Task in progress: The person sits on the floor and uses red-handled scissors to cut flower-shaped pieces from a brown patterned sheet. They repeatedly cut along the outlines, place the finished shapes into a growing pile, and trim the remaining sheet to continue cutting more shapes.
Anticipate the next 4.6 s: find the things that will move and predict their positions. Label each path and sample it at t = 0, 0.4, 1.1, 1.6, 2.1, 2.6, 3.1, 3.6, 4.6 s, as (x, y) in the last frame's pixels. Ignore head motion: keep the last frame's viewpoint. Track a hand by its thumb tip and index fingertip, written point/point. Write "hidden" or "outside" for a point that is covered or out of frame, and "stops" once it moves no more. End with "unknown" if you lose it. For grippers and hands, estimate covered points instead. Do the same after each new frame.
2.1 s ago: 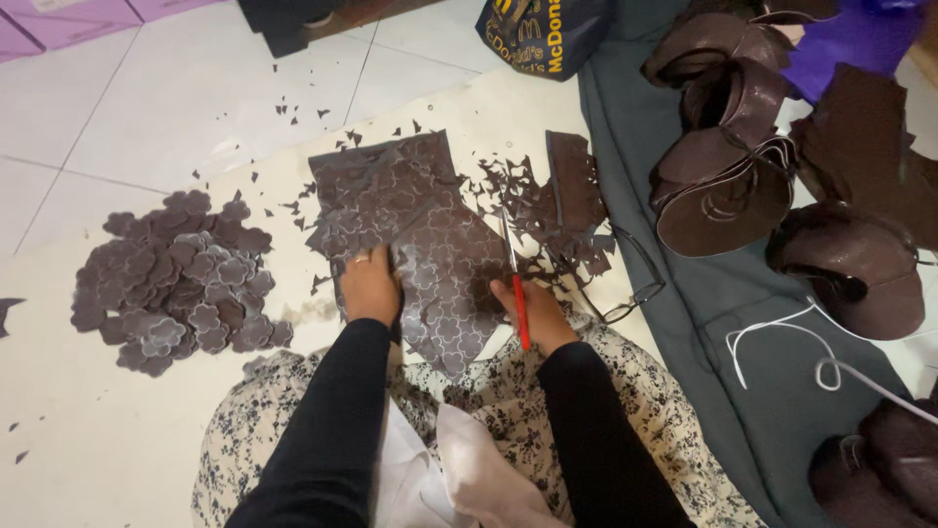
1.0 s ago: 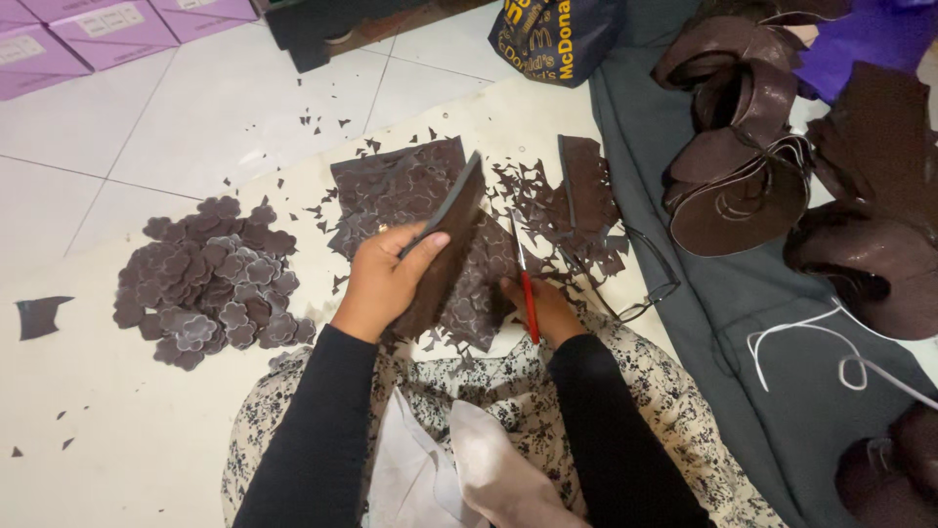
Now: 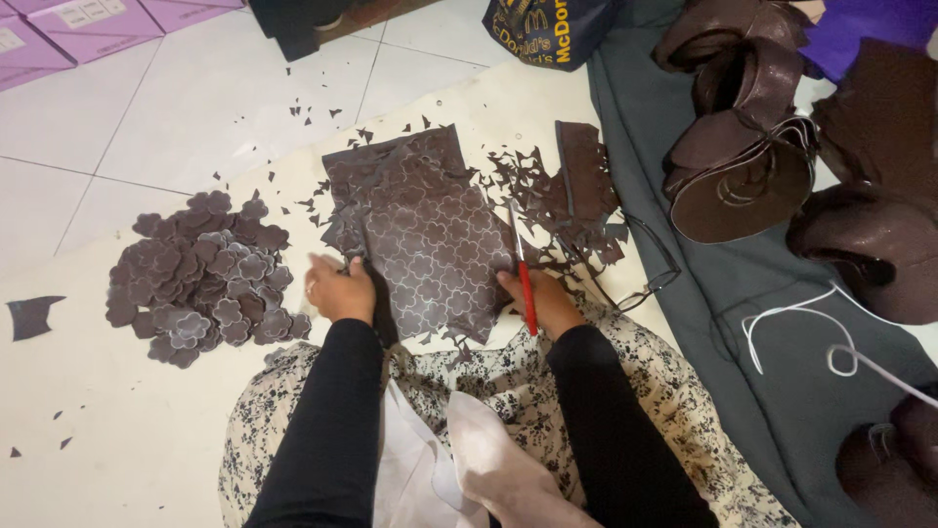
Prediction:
red-handled scissors: (522, 264) (516, 268) (541, 254) (583, 241) (620, 250) (596, 255) (578, 251) (552, 270) (632, 248)
square brown flower-patterned sheet: (437, 261) (435, 260) (505, 264) (532, 265) (536, 277) (534, 293) (525, 296) (515, 312) (559, 274)
large irregular brown flower-patterned sheets: (388, 183) (388, 183) (388, 183) (388, 183) (388, 183) (388, 183) (421, 210) (446, 198) (489, 120)
left hand: (353, 233)/(298, 222) (411, 273)/(373, 263) (507, 302)/(501, 284) (449, 317)/(407, 237) (434, 243)/(374, 204) (514, 231)/(509, 202) (388, 209)/(323, 212) (428, 200)/(416, 188) (464, 83)/(440, 29)
right hand: (488, 264)/(505, 294) (486, 271)/(512, 305) (501, 258)/(526, 258) (537, 250)/(542, 245) (576, 259)/(564, 245) (557, 278)/(554, 248) (541, 275)/(537, 251) (517, 296)/(506, 290) (588, 260)/(582, 245)

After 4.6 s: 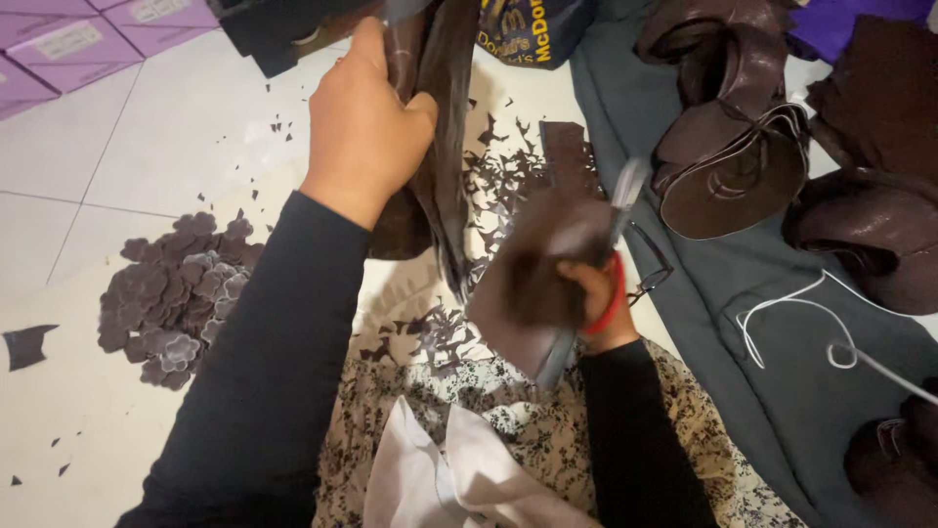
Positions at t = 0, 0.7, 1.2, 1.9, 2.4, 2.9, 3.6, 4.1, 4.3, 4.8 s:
red-handled scissors: (613, 252) (600, 250) (631, 245) (486, 299) (522, 270) (583, 266) (554, 247) (495, 209) (447, 229) (428, 201)
square brown flower-patterned sheet: (539, 282) (527, 279) (562, 265) (446, 248) (341, 254) (347, 265) (295, 277) (338, 347) (341, 383) (384, 352)
large irregular brown flower-patterned sheets: (428, 139) (376, 248) (386, 243) (259, 238) stops
left hand: (419, 97)/(390, 44) (372, 246)/(315, 239) (364, 257)/(292, 235) (475, 284)/(463, 251) (314, 296)/(305, 260) (260, 353)/(242, 296) (178, 413)/(174, 310) outside/(232, 353) (75, 400)/(256, 356) (318, 371)/(337, 334)
right hand: (568, 266)/(561, 250) (557, 264)/(557, 247) (587, 248)/(589, 237) (447, 326)/(454, 289) (480, 273)/(474, 282) (501, 279)/(529, 274) (460, 267)/(492, 256) (436, 256)/(461, 248) (409, 274)/(433, 261) (387, 240)/(394, 197)

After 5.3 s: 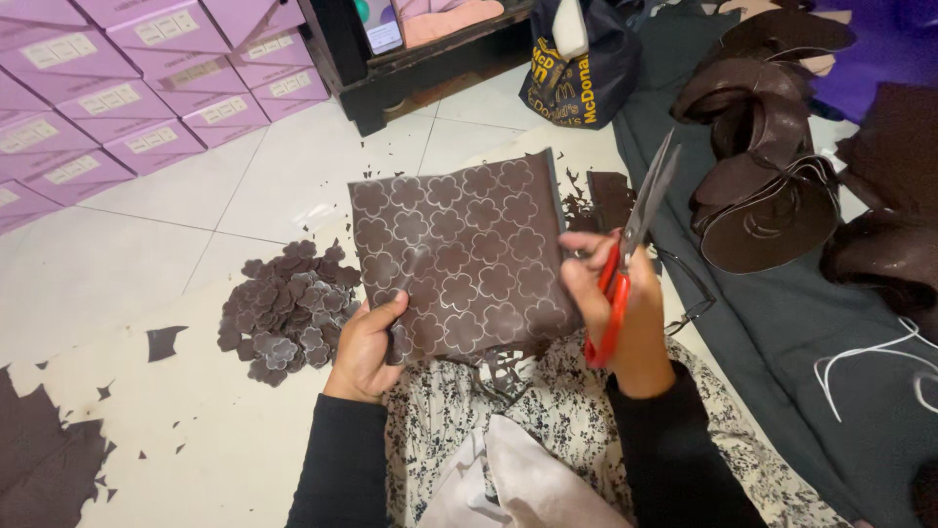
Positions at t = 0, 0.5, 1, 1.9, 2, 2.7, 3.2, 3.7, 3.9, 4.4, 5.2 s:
red-handled scissors: (624, 257) (740, 487) (535, 284) (542, 296) (546, 304) (572, 191) (622, 186) (515, 341) (510, 332) (524, 304) (605, 180)
square brown flower-patterned sheet: (463, 258) (429, 282) (447, 289) (466, 341) (469, 341) (460, 238) (474, 230) (389, 235) (361, 251) (395, 247) (481, 279)
left hand: (401, 295)/(408, 276) (402, 304)/(409, 275) (447, 306)/(449, 274) outside/(751, 366) unknown
right hand: (571, 267)/(596, 269) outside (489, 293)/(489, 294) (499, 301)/(522, 294) (504, 296)/(517, 302) (514, 225)/(520, 200) (560, 211)/(590, 205) (510, 363)/(504, 367) (502, 343)/(500, 362) (504, 312)/(480, 330) (564, 220)/(576, 211)

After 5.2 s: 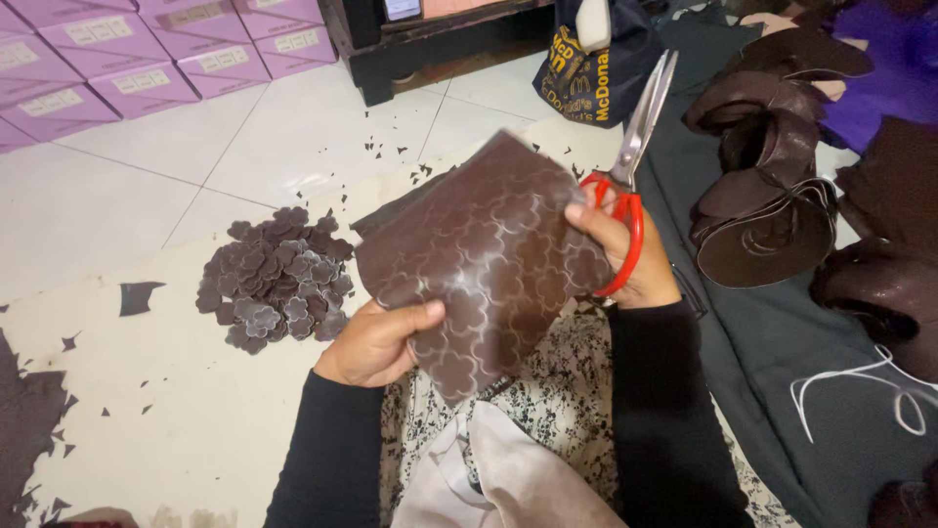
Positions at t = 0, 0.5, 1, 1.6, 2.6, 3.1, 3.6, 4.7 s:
red-handled scissors: (624, 176) (522, 314) (484, 330) (479, 329) (504, 313) stops
square brown flower-patterned sheet: (484, 264) (382, 190) (367, 192) (364, 188) (418, 196) (418, 194) (417, 198) (425, 206)
left hand: (439, 309)/(452, 314) (400, 235)/(411, 211) (386, 236)/(403, 207) (365, 237)/(378, 205) (443, 255)/(475, 261) (447, 254)/(479, 257) (441, 254)/(474, 263) (448, 261)/(472, 267)
right hand: (578, 213)/(590, 204) (499, 328)/(494, 331) (466, 343)/(467, 359) (467, 347)/(468, 363) (485, 324)/(485, 341) (490, 317)/(494, 345) (487, 315)/(495, 347) (488, 326)/(489, 348)

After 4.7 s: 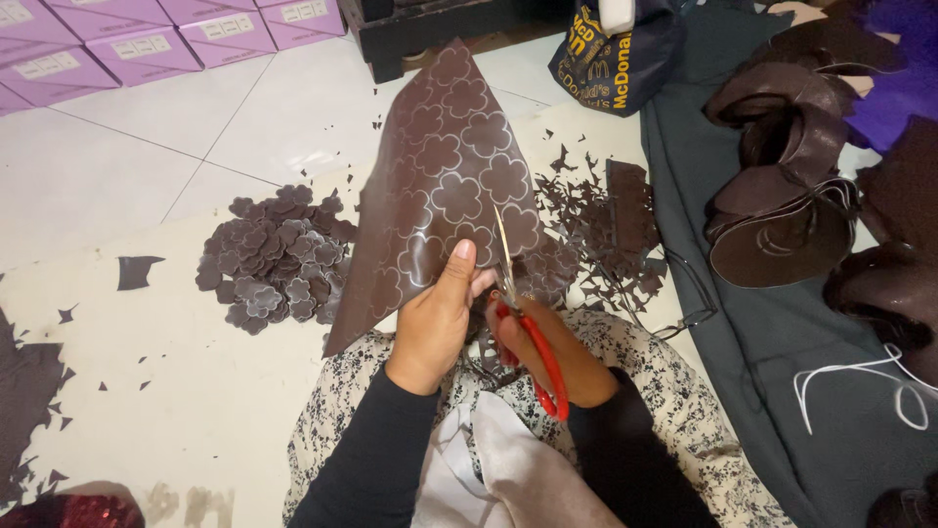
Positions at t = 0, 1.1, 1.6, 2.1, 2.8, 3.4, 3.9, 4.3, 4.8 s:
red-handled scissors: (514, 302) (510, 303) (515, 305) (522, 294) (528, 286) (532, 282) (531, 279) (537, 276) (539, 276)
square brown flower-patterned sheet: (437, 191) (426, 180) (423, 186) (431, 194) (443, 198) (450, 207) (447, 209) (455, 207) (447, 207)
left hand: (458, 250)/(482, 257) (448, 244)/(488, 243) (421, 235)/(444, 218) (462, 253)/(473, 238) (477, 261)/(484, 248) (481, 264)/(491, 257) (480, 263)/(494, 259) (487, 266)/(500, 265) (486, 272)/(491, 261)
right hand: (499, 319)/(497, 341) (494, 312)/(505, 345) (496, 317)/(509, 343) (511, 302)/(516, 338) (521, 287)/(513, 333) (523, 282)/(517, 323) (520, 280)/(516, 318) (528, 276)/(525, 319) (527, 276)/(535, 326)

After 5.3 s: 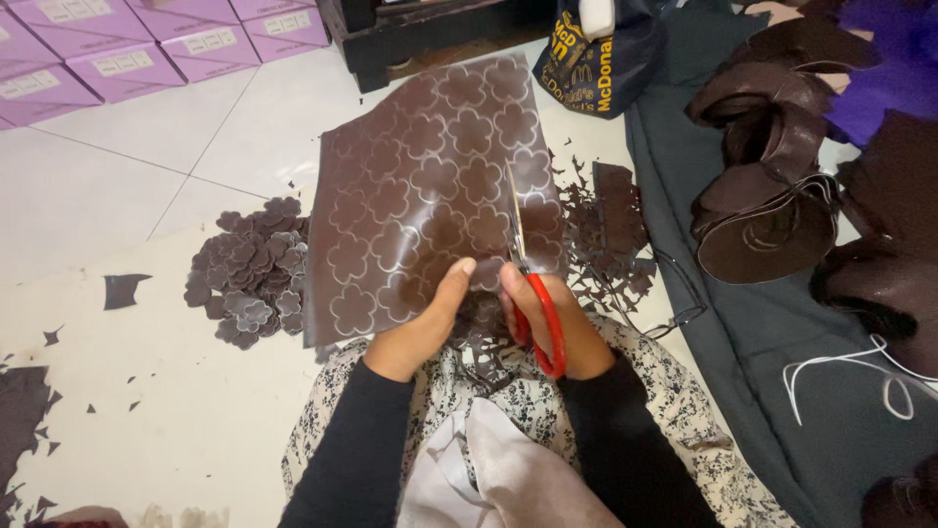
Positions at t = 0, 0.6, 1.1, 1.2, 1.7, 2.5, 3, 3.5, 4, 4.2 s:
red-handled scissors: (523, 265) (567, 223) (518, 192) (507, 193) (496, 238) (482, 253) (481, 256) (480, 256) (485, 249) (489, 248)
square brown flower-patterned sheet: (431, 199) (457, 137) (415, 92) (396, 97) (393, 139) (374, 148) (372, 152) (366, 148) (380, 157) (384, 156)
left hand: (469, 263)/(463, 239) (345, 203)/(356, 170) (402, 157)/(379, 114) (410, 159)/(390, 127) (412, 194)/(405, 179) (422, 206)/(397, 178) (419, 207)/(384, 171) (416, 207)/(386, 174) (430, 217)/(414, 193) (433, 216)/(417, 188)
right hand: (506, 267)/(512, 317) (531, 235)/(555, 272) (490, 201)/(505, 240) (483, 201)/(503, 244) (477, 246)/(502, 290) (473, 252)/(479, 296) (466, 257)/(482, 300) (463, 257)/(485, 305) (477, 251)/(480, 295) (481, 248)/(484, 294)

